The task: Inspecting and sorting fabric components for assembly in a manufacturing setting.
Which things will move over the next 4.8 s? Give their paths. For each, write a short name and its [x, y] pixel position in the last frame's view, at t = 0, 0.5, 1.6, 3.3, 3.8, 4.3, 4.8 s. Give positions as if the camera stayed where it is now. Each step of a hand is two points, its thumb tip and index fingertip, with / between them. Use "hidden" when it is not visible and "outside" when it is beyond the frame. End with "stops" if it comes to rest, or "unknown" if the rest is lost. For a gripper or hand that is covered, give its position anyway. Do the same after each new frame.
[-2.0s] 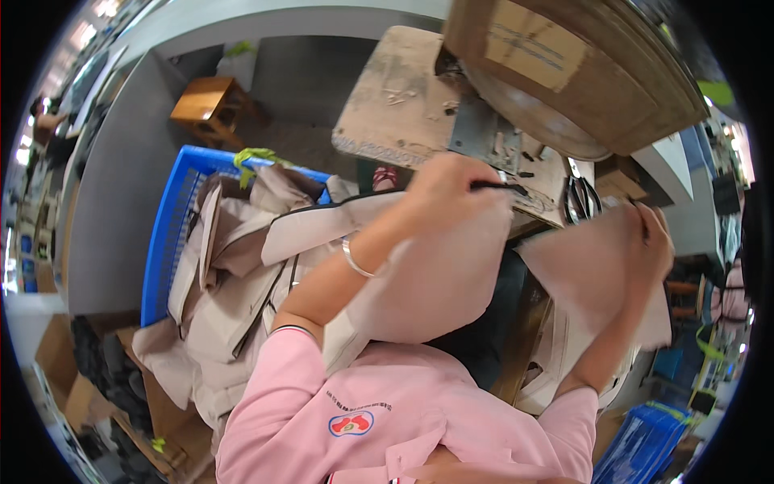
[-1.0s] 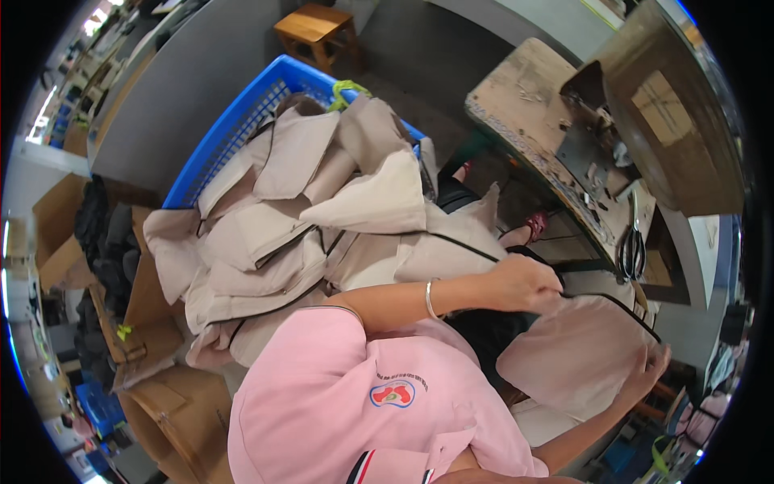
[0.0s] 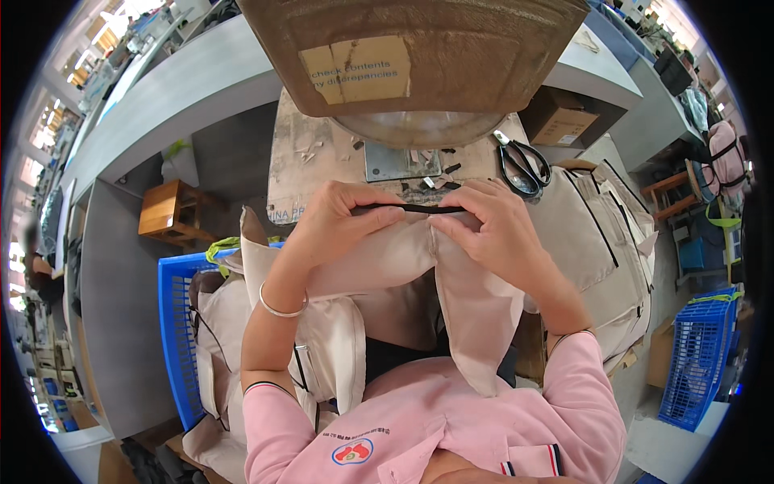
beige fabric panel with black trim: [478, 302] [472, 248] [552, 279] [610, 270] stops
beige fabric panel with black trim: [373, 258] [362, 233] [358, 273] [498, 351] [486, 238] [481, 224] [491, 220]
beige fabric panel with black trim: hidden hidden hidden [339, 336] [392, 255] [383, 232] [379, 225]
left hand: [394, 215]/[395, 205] [387, 162]/[391, 162] [377, 235]/[381, 231] [483, 341]/[492, 324] [407, 185]/[411, 183] [390, 153]/[398, 150] [352, 146]/[360, 146]
right hand: [442, 224]/[449, 208] [431, 159]/[426, 145] [546, 257]/[554, 249] [519, 327]/[508, 298] [449, 183]/[451, 166] [437, 152]/[432, 134] [456, 150]/[449, 138]

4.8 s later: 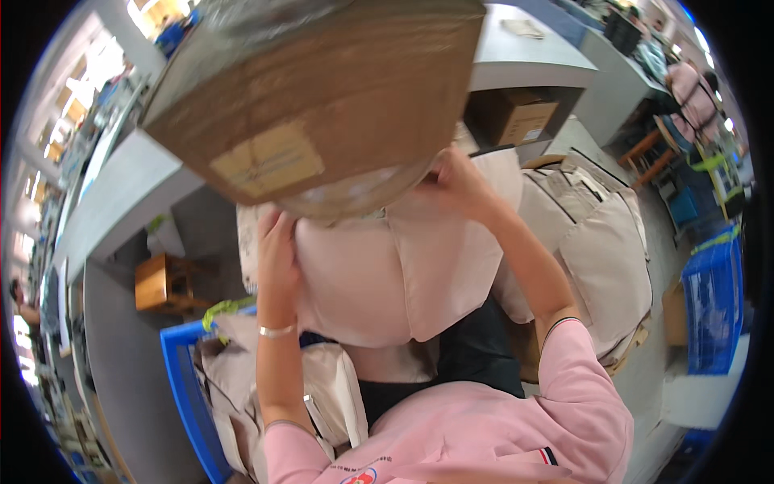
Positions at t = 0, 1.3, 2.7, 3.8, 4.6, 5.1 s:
beige fabric panel with black trim: [450, 257] [607, 262] [607, 262] [607, 262] hidden hidden
beige fabric panel with black trim: [351, 276] [492, 351] [466, 274] [465, 249] [577, 219] [556, 202]
beige fabric panel with black trim: hidden hidden [355, 306] [340, 274] [403, 359] [401, 358]
left hand: [306, 209]/[313, 207] [398, 360]/[399, 351] [367, 246]/[367, 240] [295, 213]/[299, 207] [389, 350]/[392, 343] [389, 350]/[391, 344]
right hand: [404, 192]/[395, 181] [524, 323]/[536, 317] [397, 224]/[397, 211] [426, 180]/[423, 172] [526, 177]/[522, 148] [536, 189]/[530, 172]

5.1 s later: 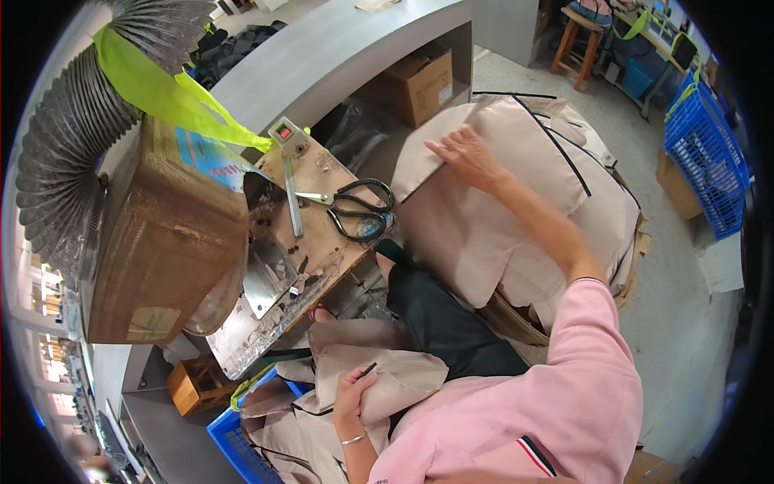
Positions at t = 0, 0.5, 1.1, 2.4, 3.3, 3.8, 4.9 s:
beige fabric panel with black trim: [472, 163] [465, 168] [453, 164] hidden hidden hidden hidden
folded cream fabric piece: hidden hidden hidden [516, 144] [516, 144] [516, 144] [497, 140]
left hand: [375, 376]/[375, 369] [378, 374]/[377, 367] [380, 377]/[380, 369] [384, 376]/[385, 368] [391, 379]/[392, 370] [392, 378]/[393, 371] [388, 374]/[389, 367]
right hand: [449, 159]/[434, 146] [460, 200]/[459, 172] [436, 214]/[433, 204] [512, 281]/[505, 224] [493, 305]/[483, 269] [487, 298]/[481, 276] [506, 138]/[515, 138]

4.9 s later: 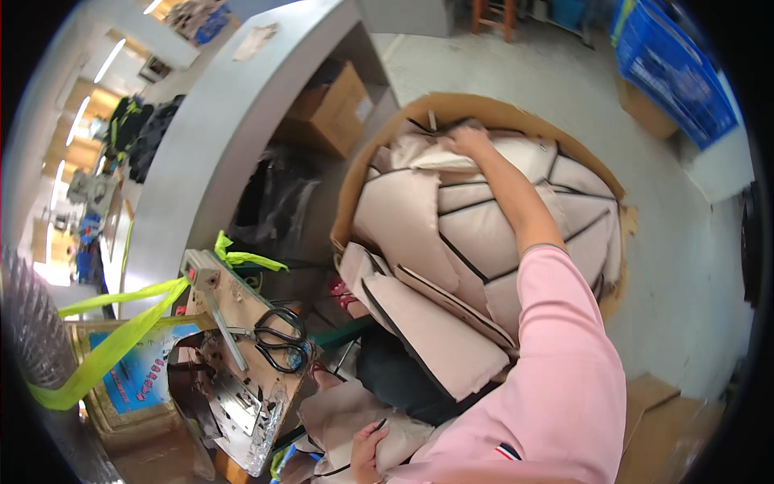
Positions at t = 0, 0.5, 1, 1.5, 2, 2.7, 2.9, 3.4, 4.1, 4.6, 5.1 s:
beige fabric panel with black trim: [393, 438] [396, 441] [400, 446] [402, 444] outside outside outside outside outside outside outside
beige fabric panel with black trim: hidden hidden hidden hidden outside outside outside outside [291, 481] [293, 481] [305, 479]
folded cream fabric piece: [429, 151] [445, 143] [445, 143] [445, 143] hidden hidden hidden hidden hidden hidden hidden
left hand: [387, 430]/[387, 423] [389, 428]/[389, 421] [394, 428]/[395, 420] [400, 427]/[400, 420] [380, 452]/[374, 442] [345, 475]/[345, 473] [334, 472]/[332, 467] [279, 458]/[272, 451] [237, 420]/[230, 409] [232, 421]/[227, 413] [234, 424]/[234, 415]
right hand: [439, 143]/[451, 137] [562, 192]/[559, 182] [586, 184]/[581, 175] [513, 315]/[557, 267] [468, 389]/[461, 362] [376, 407]/[384, 397] [345, 385]/[341, 358] [289, 450]/[280, 438] [236, 415]/[232, 403] [231, 415]/[225, 405] [243, 418]/[239, 407]

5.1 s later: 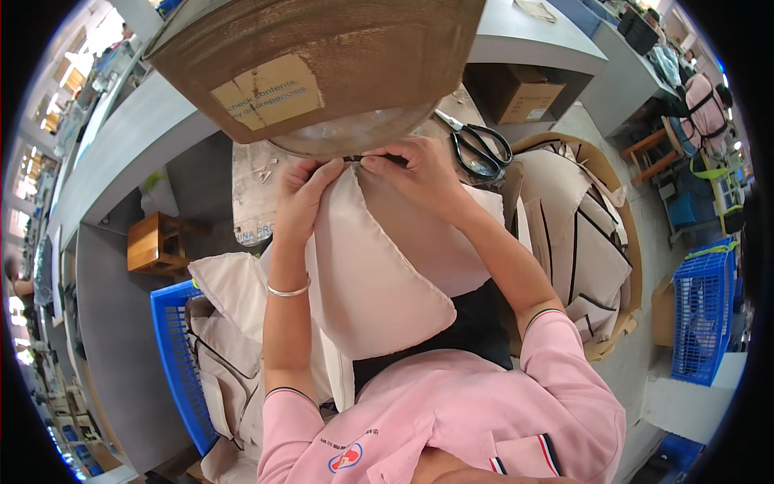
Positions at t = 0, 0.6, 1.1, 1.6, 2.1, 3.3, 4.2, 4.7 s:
beige fabric panel with black trim: [435, 236] [434, 219] [526, 252] [613, 289] [617, 299] stops
beige fabric panel with black trim: [373, 276] [382, 260] [388, 321] [412, 328] [415, 326] [448, 338] [453, 196] [450, 190]
beige fabric panel with black trim: hidden hidden hidden hidden hidden [316, 422] [362, 259] [364, 241]
left hand: [336, 162]/[343, 157] [333, 151]/[340, 150] [331, 244]/[332, 243] [377, 278]/[375, 274] [447, 292]/[447, 281] [391, 384]/[395, 378] [355, 175]/[358, 165] [343, 157]/[342, 146]
right hand: [373, 163]/[372, 153] [375, 145]/[374, 144] [632, 236]/[631, 227] [653, 284]/[659, 297] [467, 302]/[461, 289] [505, 262]/[508, 218] [382, 159]/[380, 153] [381, 143]/[379, 128]

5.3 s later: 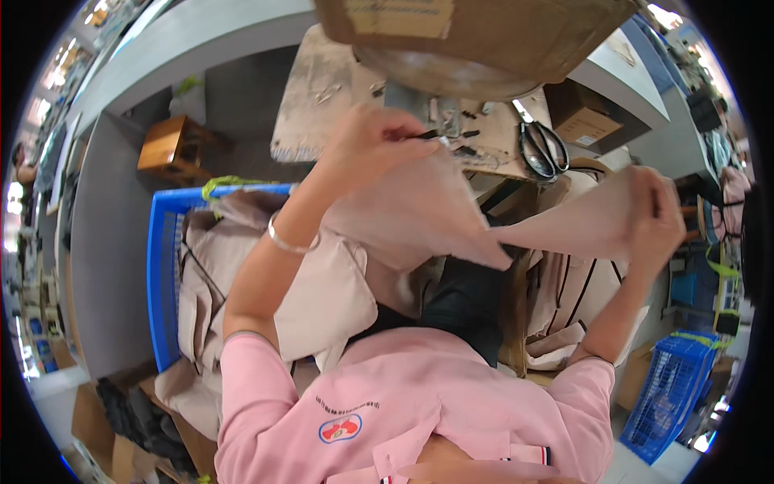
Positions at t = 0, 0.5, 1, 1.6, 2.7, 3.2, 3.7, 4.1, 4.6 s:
beige fabric panel with black trim: [587, 221] [610, 295] [610, 295] [610, 295] [610, 295] hidden hidden hidden hidden
beige fabric panel with black trim: [411, 212] [440, 227] [534, 196] [532, 158] [627, 194] [607, 286] stops
beige fabric panel with black trim: [324, 294] [324, 294] [366, 296] [414, 229] [419, 225] [440, 229] [511, 190] [512, 160] [521, 161]
beige fabric panel with black trim: hidden hidden [315, 289] [315, 289] [315, 289] [315, 289] [379, 291] [403, 237] [419, 210]
left hand: [425, 150]/[413, 144] [504, 168]/[492, 149] [425, 202]/[415, 168] [411, 126]/[414, 114] [437, 146]/[416, 144] [519, 181]/[496, 166] [398, 220]/[385, 191] [410, 135]/[408, 130] [411, 111]/[413, 102]
right hand: [639, 180]/[641, 173] [635, 207]/[642, 191] [456, 188]/[457, 180] [496, 105]/[498, 97] [662, 183]/[668, 185] [518, 236]/[513, 220] [489, 171]/[489, 161] [512, 104]/[519, 101] [523, 100]/[521, 85]

